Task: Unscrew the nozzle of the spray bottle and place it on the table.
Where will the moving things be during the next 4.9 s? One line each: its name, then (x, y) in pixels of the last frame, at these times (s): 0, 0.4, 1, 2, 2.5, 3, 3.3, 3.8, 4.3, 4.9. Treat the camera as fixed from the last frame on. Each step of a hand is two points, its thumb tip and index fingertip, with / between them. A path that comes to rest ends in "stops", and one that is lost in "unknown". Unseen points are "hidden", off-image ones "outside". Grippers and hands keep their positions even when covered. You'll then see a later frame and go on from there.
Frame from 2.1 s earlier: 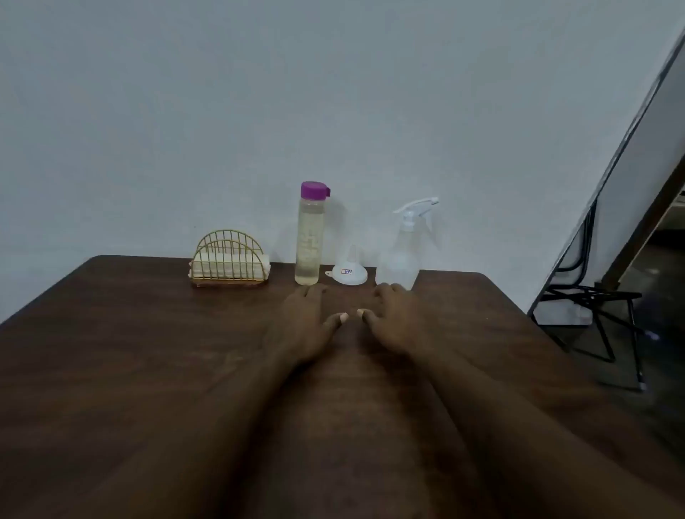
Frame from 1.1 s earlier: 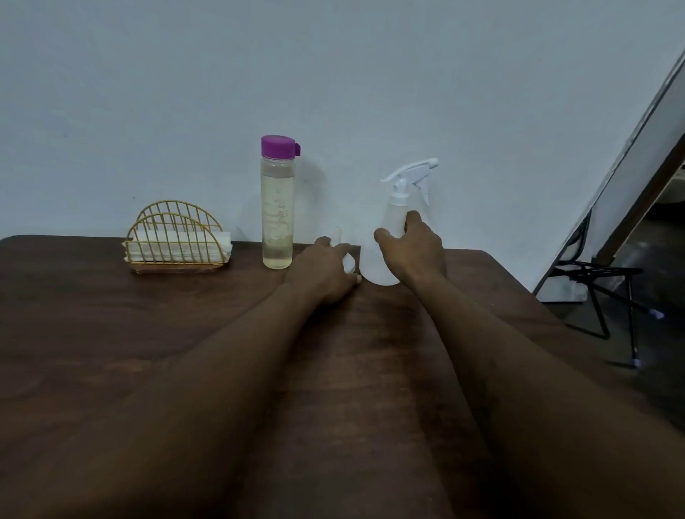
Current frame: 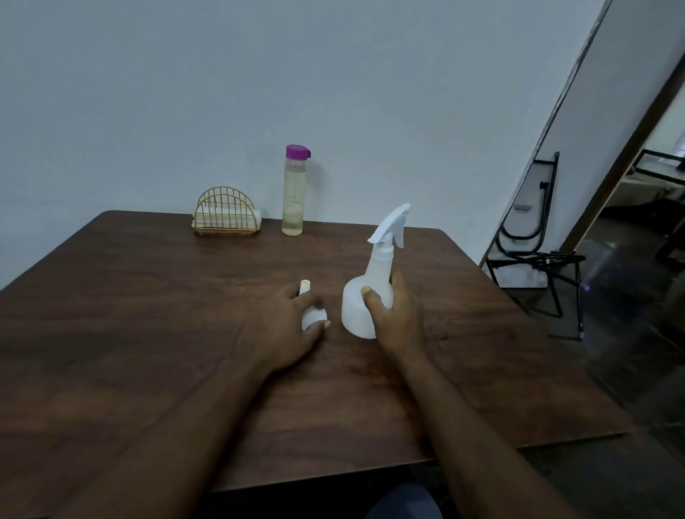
white translucent spray bottle: (368, 301) (374, 299) (382, 297) stops
left hand: (327, 318)/(321, 299) (324, 317)/(324, 294) (388, 313)/(371, 270) (398, 317)/(372, 258) stops
right hand: (365, 290)/(376, 283) (360, 285)/(387, 275) (379, 276)/(388, 271) (383, 251)/(382, 245) (386, 244)/(381, 243) (396, 247)/(383, 247) (379, 249)/(396, 248) (383, 250)/(397, 246) (393, 251)/(400, 244) (378, 251)/(402, 242)

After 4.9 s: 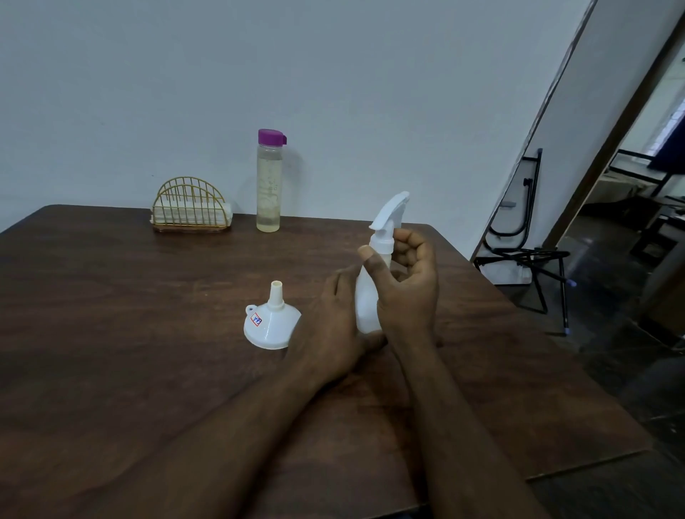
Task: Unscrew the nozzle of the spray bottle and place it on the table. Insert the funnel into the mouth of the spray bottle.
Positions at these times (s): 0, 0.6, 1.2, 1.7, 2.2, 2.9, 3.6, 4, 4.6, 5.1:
white translucent spray bottle: (368, 297) (372, 295) (374, 298) (375, 299) (371, 296) (362, 290) (363, 291) (364, 291) (364, 291) (352, 303)
white trigger nozzle with tube: (389, 216) (407, 210) (466, 62) (535, 71) (494, 176) (522, 250) (410, 278) (406, 278) (401, 289) (404, 292)
left hand: (390, 327)/(355, 259) (391, 329)/(359, 260) (398, 332)/(356, 266) (399, 332)/(358, 264) (394, 329)/(358, 267) (376, 317)/(348, 263) (381, 323)/(347, 259) (380, 324)/(348, 260) (382, 323)/(350, 261) (367, 318)/(324, 253)
right hand: (364, 246)/(391, 235) (384, 241)/(399, 230) (434, 101)/(446, 92) (510, 88)/(500, 86) (487, 178)/(469, 176) (518, 257)/(503, 247) (409, 269)/(402, 289) (410, 274)/(417, 289) (409, 285)/(426, 291) (396, 225)/(406, 231)

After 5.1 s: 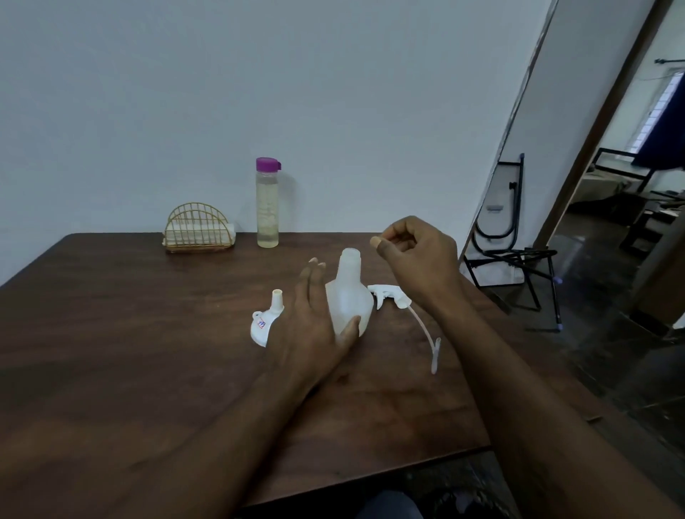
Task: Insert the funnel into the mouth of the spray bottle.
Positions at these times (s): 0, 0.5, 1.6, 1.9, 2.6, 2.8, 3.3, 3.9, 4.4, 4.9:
white translucent spray bottle: (349, 299) (349, 299) (349, 299) (349, 299) (345, 301) (345, 300) (342, 298) (337, 295) stops
white plastic funnel: (269, 324) (270, 327) (274, 279) (333, 230) (376, 218) (371, 217) (354, 234) (347, 232) stops
left hand: (357, 317)/(318, 265) (247, 324)/(228, 294) (271, 306)/(270, 283) (319, 320)/(260, 258) (360, 331)/(334, 277) (359, 332)/(331, 276) (357, 328)/(327, 276) (354, 323)/(318, 270) stops
right hand: (376, 238)/(384, 243) (268, 309)/(273, 281) (308, 273)/(311, 278) (370, 237)/(367, 230) (406, 223)/(408, 220) (401, 219)/(402, 216) (385, 237)/(384, 234) (374, 231)/(375, 231) (368, 233)/(368, 238) (331, 228)/(354, 205)

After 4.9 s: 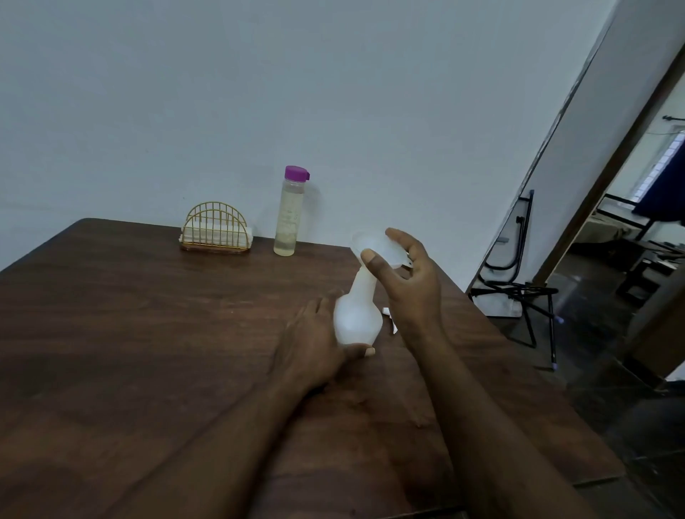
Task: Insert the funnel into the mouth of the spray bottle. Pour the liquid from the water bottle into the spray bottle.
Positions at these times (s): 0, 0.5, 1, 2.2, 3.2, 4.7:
clear water bottle: (289, 217) (289, 217) (289, 217) (289, 217) (285, 210) (273, 299)
purple bottle cap: (296, 173) (296, 173) (296, 173) (296, 173) (292, 174) (282, 233)
left hand: (375, 346)/(336, 286) (376, 348)/(339, 286) (366, 349)/(335, 283) (266, 296)/(263, 270) (253, 252)/(252, 236) (291, 317)/(273, 292)
right hand: (369, 250)/(390, 227) (390, 249)/(410, 225) (343, 317)/(380, 284) (272, 312)/(276, 293) (271, 233)/(292, 228) (291, 312)/(301, 278)

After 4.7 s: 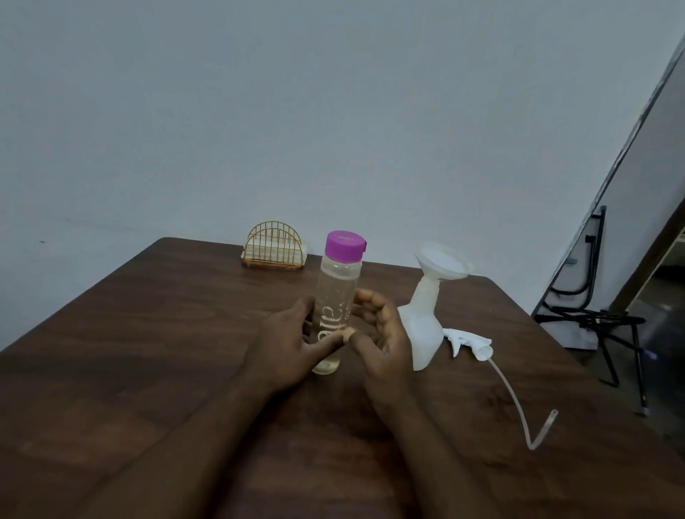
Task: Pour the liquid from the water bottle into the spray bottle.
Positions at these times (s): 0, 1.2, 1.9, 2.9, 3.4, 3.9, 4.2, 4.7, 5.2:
left hand: (350, 332)/(330, 307) (352, 334)/(342, 307) (354, 340)/(348, 317) (353, 340)/(350, 313) (354, 341)/(348, 316) (351, 340)/(345, 317) (352, 341)/(345, 321) (352, 341)/(346, 314) (352, 339)/(347, 312)
right hand: (349, 328)/(359, 293) (323, 247)/(337, 230) (336, 254)/(342, 235) (349, 246)/(366, 226) (353, 245)/(371, 234) (335, 242)/(369, 234) (337, 242)/(363, 229) (332, 240)/(364, 228) (331, 236)/(362, 226)

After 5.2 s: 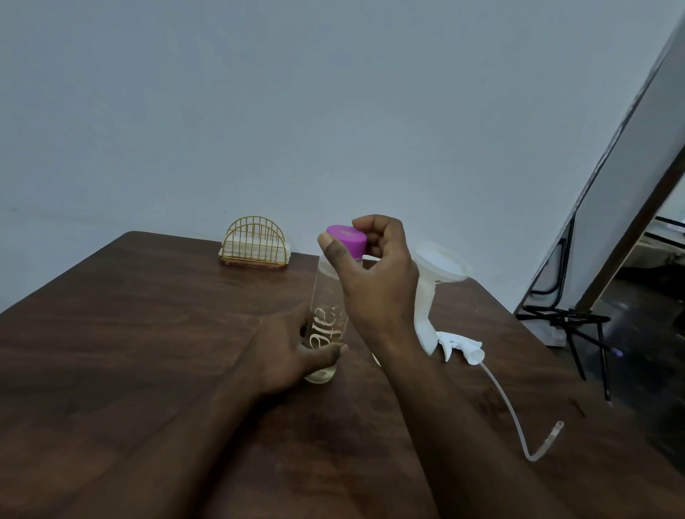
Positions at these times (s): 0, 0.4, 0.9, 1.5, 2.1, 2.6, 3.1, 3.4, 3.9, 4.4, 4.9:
clear water bottle: (329, 316) (330, 316) (331, 316) (330, 316) (332, 315) (331, 316) (331, 317) (334, 311) (329, 308) (294, 290) (296, 290)
purple bottle cap: (347, 240) (350, 243) (349, 241) (345, 241) (349, 242) (349, 242) (349, 241) (371, 214) (390, 270) (329, 351) (320, 345)
left hand: (345, 346)/(339, 316) (347, 348)/(337, 315) (348, 347)/(339, 316) (349, 346)/(336, 317) (348, 346)/(335, 315) (346, 346)/(335, 320) (348, 345)/(336, 319) (347, 347)/(332, 317) (343, 342)/(327, 319) (310, 324)/(297, 306) (314, 326)/(301, 302)
right hand: (326, 233)/(359, 223) (322, 237)/(363, 225) (335, 243)/(367, 225) (325, 243)/(354, 221) (325, 243)/(352, 220) (320, 238)/(348, 220) (320, 238)/(358, 213) (356, 210)/(375, 203) (377, 279)/(395, 243) (308, 358)/(336, 354) (314, 357)/(328, 329)

